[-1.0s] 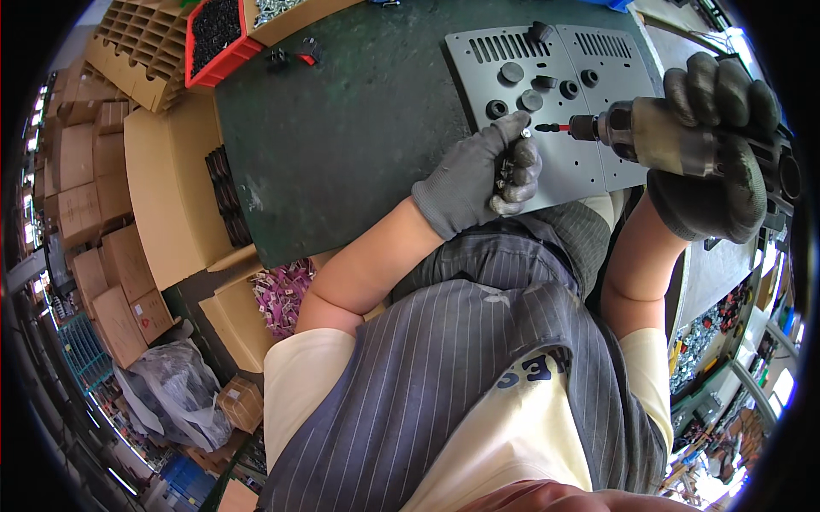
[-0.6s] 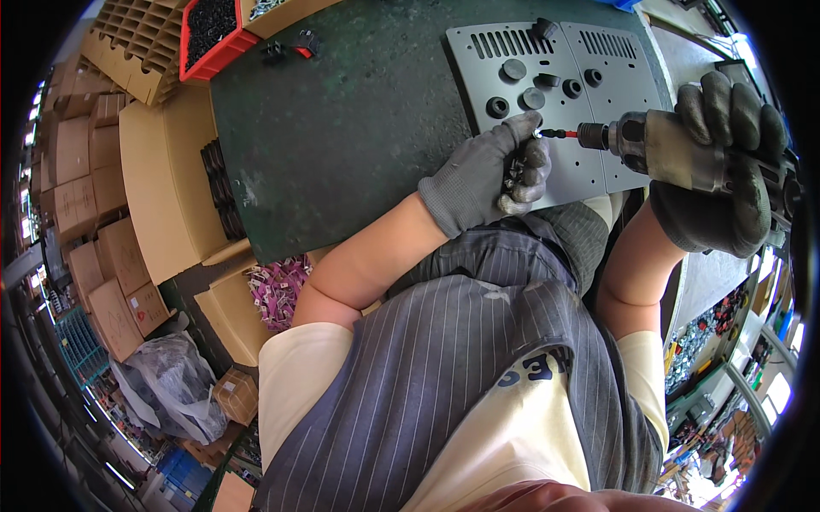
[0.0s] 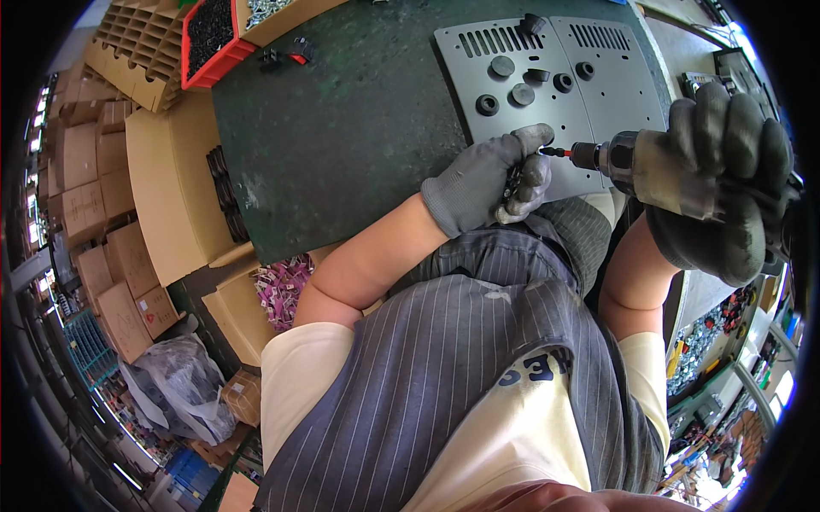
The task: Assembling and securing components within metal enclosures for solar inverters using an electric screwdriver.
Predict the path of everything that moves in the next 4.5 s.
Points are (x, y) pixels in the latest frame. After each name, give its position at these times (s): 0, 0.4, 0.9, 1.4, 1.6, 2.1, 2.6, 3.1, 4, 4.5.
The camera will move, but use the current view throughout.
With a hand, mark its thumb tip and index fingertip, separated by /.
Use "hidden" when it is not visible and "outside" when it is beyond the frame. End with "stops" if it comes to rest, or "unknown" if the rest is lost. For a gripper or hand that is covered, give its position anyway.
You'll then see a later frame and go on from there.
electric screwdriver: (685, 175) (686, 147) (672, 81) (627, 24) outside outside outside (676, 78) (699, 149) (702, 119)
handful of silver screws: (514, 183) (517, 188) (489, 65) hidden hidden hidden hidden (462, 115) (522, 151) (479, 111)
round black rubber foot: (502, 67) (502, 67) (501, 67) (456, 28) (455, 41) stops
small silver screw: (538, 151) (536, 152) (544, 120) (518, 79) (488, 51) hidden hidden hidden hidden hidden
small silver screw: hidden hidden hidden hidden hidden hidden hidden hidden (540, 115) (577, 115)
left hand: (538, 119)/(526, 174) (533, 119)/(539, 184) (516, 68)/(498, 57) (469, 34)/(456, 13) (459, 50)/(452, 27) (476, 56)/(460, 40) (445, 33)/(445, 20) (461, 73)/(486, 70) (518, 105)/(546, 106) (509, 66)/(527, 77)
right hand: (744, 233)/(756, 150) (734, 200)/(699, 58) (704, 77)/(665, 15) (630, 8)/outside outside outside outside (713, 84)/(678, 7) (719, 161)/(734, 88) (732, 128)/(715, 79)

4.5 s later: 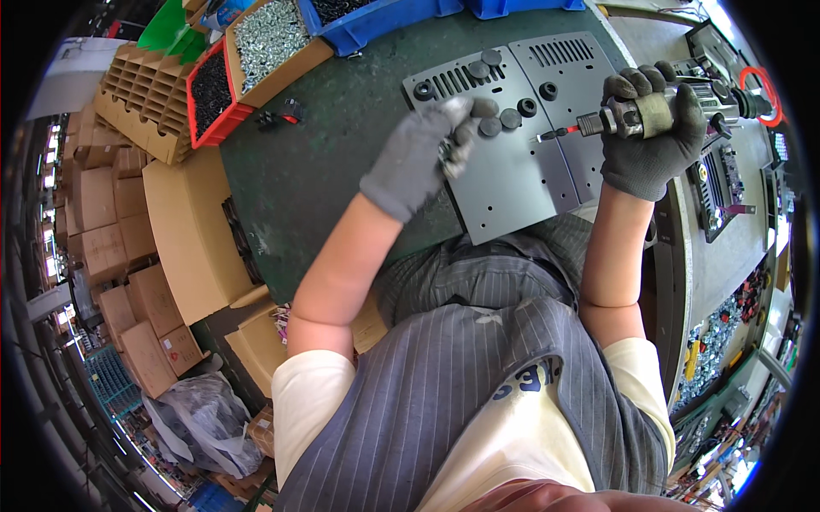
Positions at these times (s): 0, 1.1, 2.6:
electric screwdriver: (664, 111) (647, 100) (561, 5)
round black rubber foot: (491, 58) (494, 51) (510, 69)
small silver screw: (538, 138) (535, 137) (509, 59)
left hand: (466, 105)/(489, 110) (490, 46)/(481, 46) (500, 68)/(502, 58)
right hand: (697, 110)/(670, 64) (674, 95)/(646, 54) outside

